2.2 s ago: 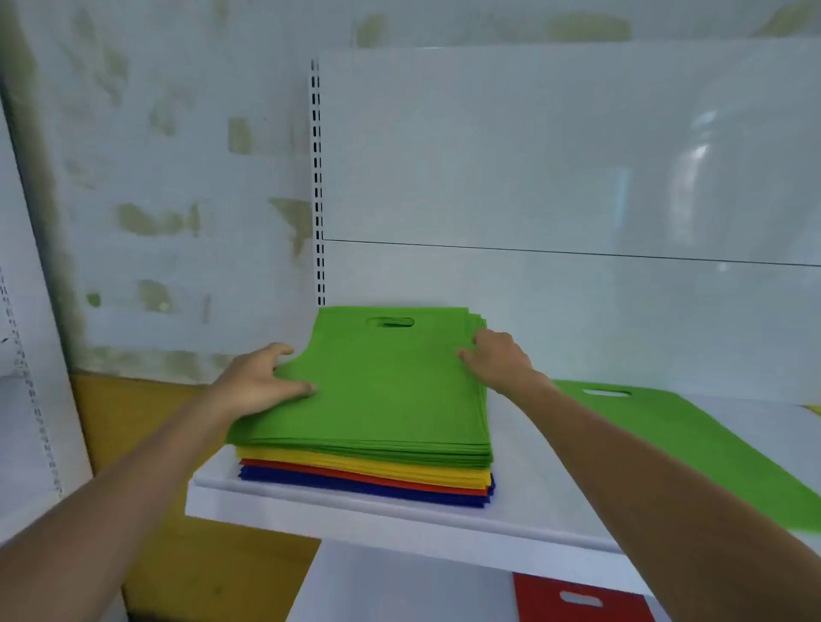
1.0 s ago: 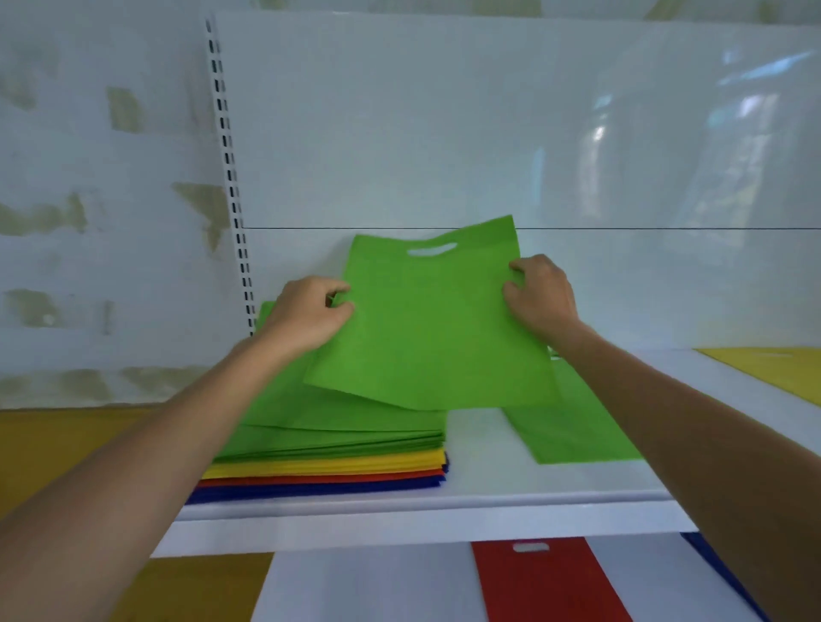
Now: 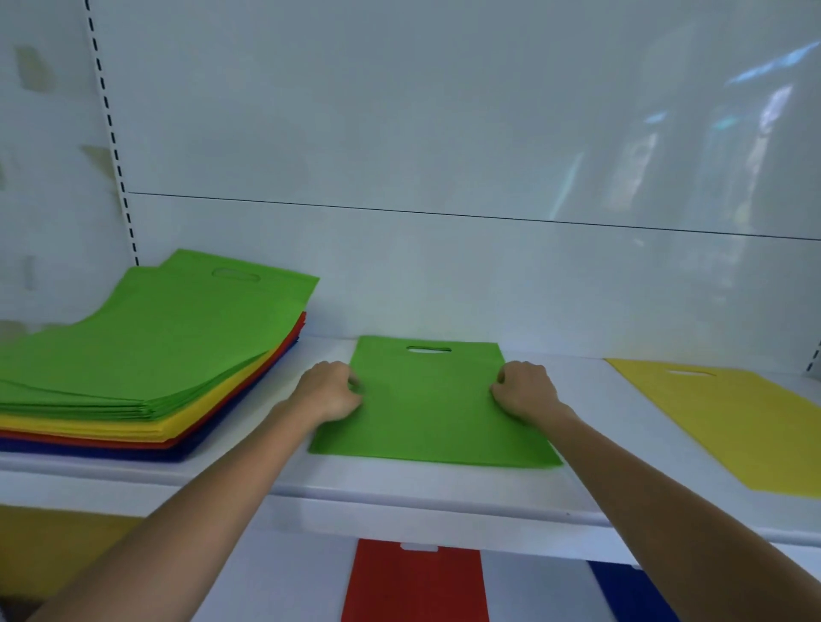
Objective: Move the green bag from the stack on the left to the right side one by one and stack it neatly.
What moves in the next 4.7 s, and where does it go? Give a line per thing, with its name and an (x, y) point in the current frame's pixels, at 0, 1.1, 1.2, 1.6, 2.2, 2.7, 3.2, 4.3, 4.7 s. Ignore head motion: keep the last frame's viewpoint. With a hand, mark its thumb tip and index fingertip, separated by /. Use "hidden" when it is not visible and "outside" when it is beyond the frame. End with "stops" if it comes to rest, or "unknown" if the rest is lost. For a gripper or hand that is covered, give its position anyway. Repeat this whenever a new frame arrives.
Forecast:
green bag: (430, 398) (335, 386) (335, 386) (335, 386) hidden hidden hidden hidden hidden
green bag: (160, 327) (149, 324) (149, 319) (246, 302) (424, 394) (428, 400) (384, 406) stops
green bag: hidden hidden hidden (135, 350) (135, 350) (135, 350) (135, 350) (198, 320) (367, 320)
left hand: (357, 393)/(358, 381) (58, 332)/(47, 329) (53, 331)/(45, 331) (175, 290)/(194, 278) (352, 397)/(351, 393) (367, 384)/(349, 372) (124, 308)/(136, 292) (98, 286)/(127, 284) (289, 294)/(291, 272)
right hand: (501, 383)/(509, 391) (278, 318)/(289, 313) (280, 301)/(284, 301) (365, 252)/(369, 250) (490, 380)/(500, 377) (503, 371)/(505, 379) (360, 294)/(368, 283) (320, 286)/(333, 270) (453, 284)/(467, 261)

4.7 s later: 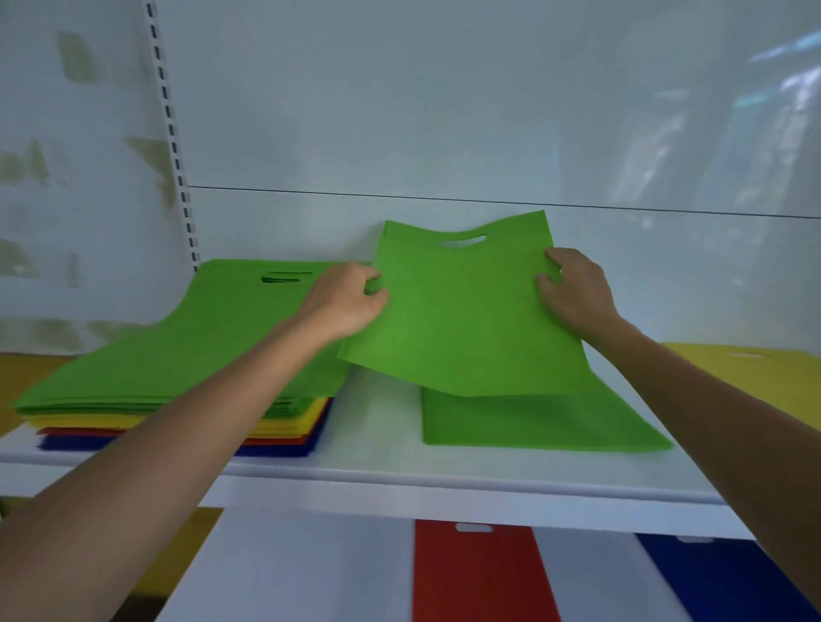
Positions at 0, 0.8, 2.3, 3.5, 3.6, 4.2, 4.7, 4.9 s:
green bag: (464, 312) (515, 388) (515, 401) (515, 401) (515, 401) hidden hidden hidden
green bag: (212, 333) (212, 333) (259, 332) (514, 350) (519, 374) (512, 385) stops
left hand: (384, 287)/(378, 265) (439, 388)/(433, 389) (149, 332)/(137, 327) (441, 339)/(432, 317) (448, 368)/(442, 349) (445, 385)/(431, 377) (442, 359)/(426, 343) (392, 295)/(386, 282)
right hand: (540, 273)/(549, 249) (573, 367)/(574, 375) (336, 318)/(340, 319) (581, 316)/(587, 309) (584, 340)/(588, 335) (571, 366)/(579, 360) (579, 354)/(578, 355) (540, 315)/(540, 308)

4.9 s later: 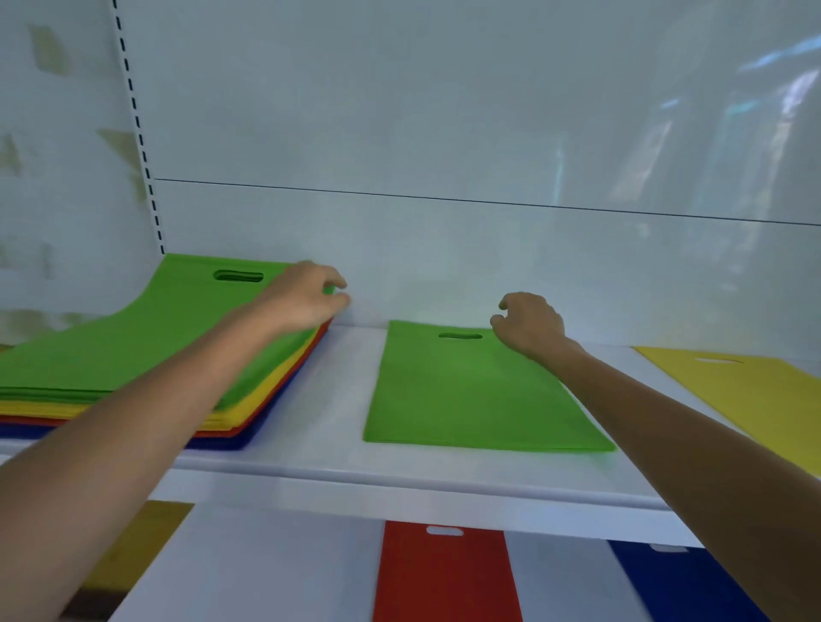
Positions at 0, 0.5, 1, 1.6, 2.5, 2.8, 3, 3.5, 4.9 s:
green bag: (173, 327) (173, 327) (182, 325) (268, 317) (484, 388) (479, 385) (476, 384) (472, 393) (472, 393)
green bag: hidden hidden hidden (175, 342) (175, 342) (175, 342) (175, 342) (175, 342) (220, 324)
left hand: (347, 291)/(345, 279) (102, 322)/(97, 308) (86, 325)/(92, 313) (178, 293)/(201, 298) (408, 385)/(403, 366) (401, 387)/(389, 382) (397, 386)/(394, 385) (384, 334)/(377, 321) (106, 319)/(101, 311)
right hand: (502, 315)/(505, 309) (323, 295)/(336, 286) (295, 320)/(313, 322) (359, 305)/(372, 282) (541, 371)/(547, 350) (535, 373)/(541, 351) (532, 371)/(540, 361) (520, 340)/(529, 325) (303, 321)/(327, 330)

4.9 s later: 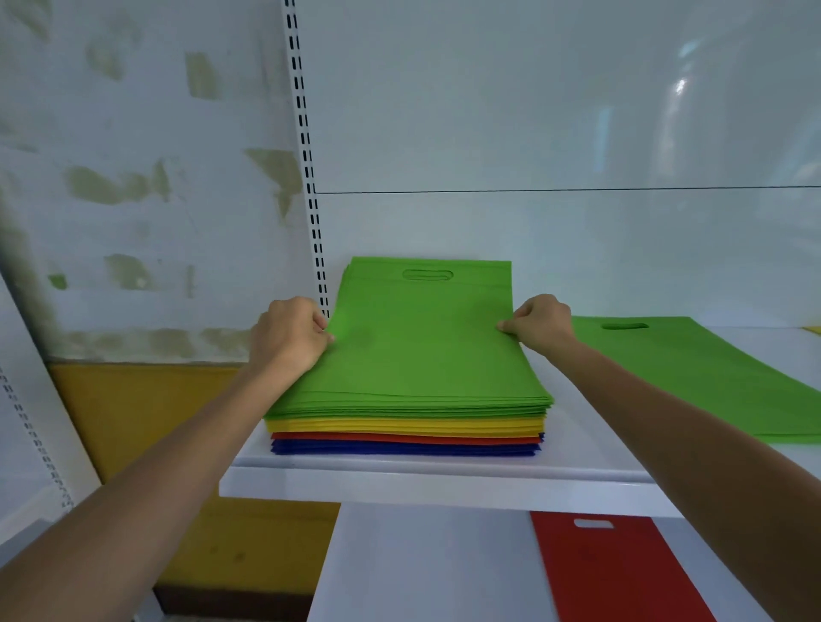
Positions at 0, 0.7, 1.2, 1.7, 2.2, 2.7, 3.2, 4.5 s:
green bag: (419, 331) (576, 313) (684, 349) (673, 375) stops
green bag: hidden (336, 331) (336, 331) (336, 331) (336, 331) (336, 331) (404, 328) (666, 353)
left hand: (333, 332)/(326, 326) (499, 287)/(493, 275) (624, 340)/(602, 325) (620, 379)/(586, 372) (632, 338)/(605, 315) (368, 331)/(337, 330) (317, 343)/(301, 332) (612, 350)/(604, 348)
right hand: (499, 323)/(518, 330) (657, 265)/(646, 250) (753, 316)/(746, 305) (729, 359)/(747, 368) (727, 331)/(720, 324) (541, 311)/(554, 310) (484, 317)/(506, 304) (771, 322)/(757, 303)

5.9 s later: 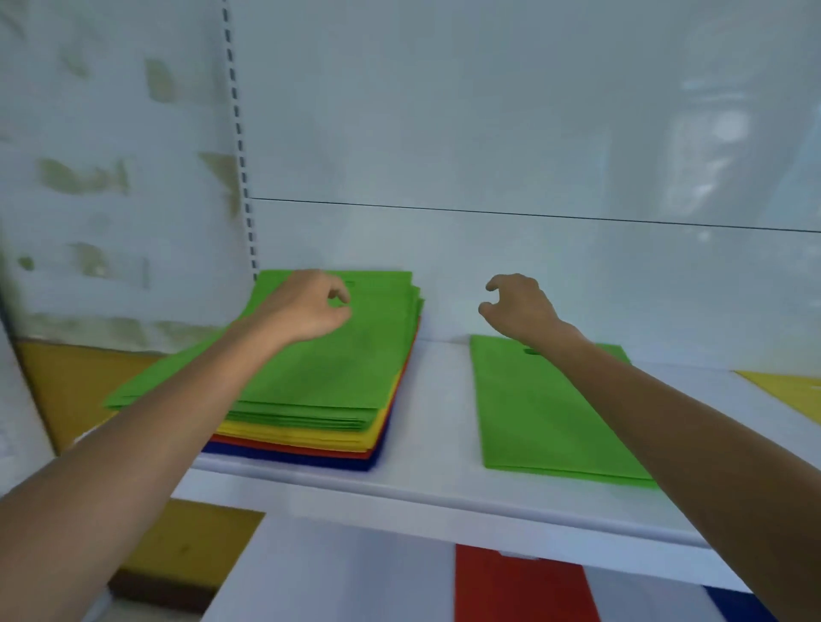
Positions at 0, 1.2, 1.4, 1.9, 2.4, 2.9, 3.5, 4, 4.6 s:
green bag: (314, 353) (292, 331) (326, 331) (559, 338) (594, 411) (589, 408) (550, 402) stops
left hand: (347, 303)/(350, 294) (215, 309)/(221, 305) (248, 292)/(268, 293) (480, 329)/(463, 300) (519, 414)/(492, 415) (514, 412)/(498, 412) (325, 310)/(323, 294) (222, 352)/(212, 347) (234, 330)/(234, 319)
right hand: (488, 301)/(491, 289) (407, 299)/(424, 290) (438, 292)/(447, 284) (637, 309)/(647, 277) (656, 399)/(655, 392) (649, 396)/(639, 390) (499, 317)/(501, 304) (378, 342)/(405, 347) (408, 315)/(413, 314)

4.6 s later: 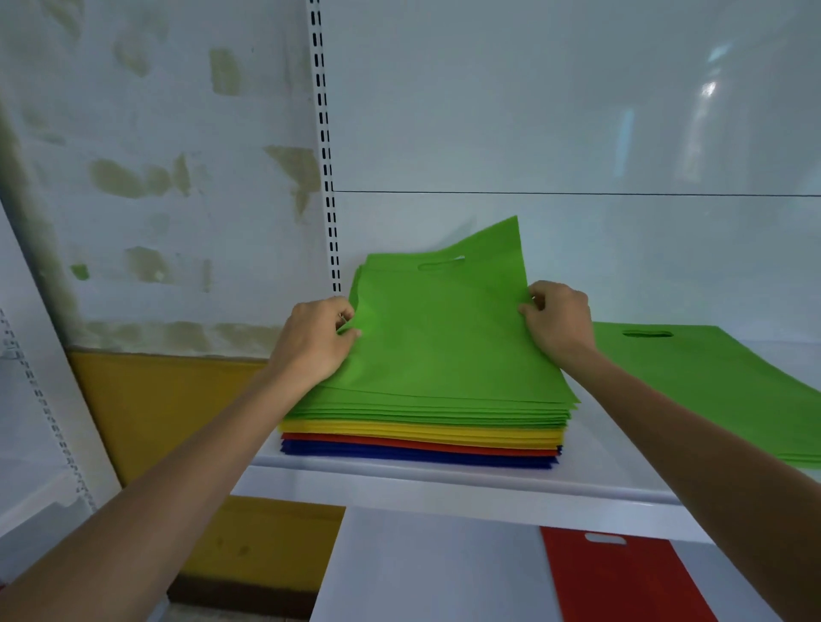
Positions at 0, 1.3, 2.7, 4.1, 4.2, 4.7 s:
green bag: (436, 327) (768, 392) (771, 416) (771, 416) (771, 416) hidden
green bag: hidden (430, 337) (430, 337) (663, 332) (687, 332) (714, 386)
left hand: (358, 329)/(354, 317) (655, 398)/(627, 399) (332, 339)/(331, 341) (589, 320)/(551, 297) (614, 323)/(576, 304) (651, 393)/(624, 403)
right hand: (526, 304)/(529, 303) (788, 378)/(775, 367) (543, 314)/(546, 311) (755, 290)/(740, 284) (773, 297)/(763, 285) (783, 379)/(774, 357)

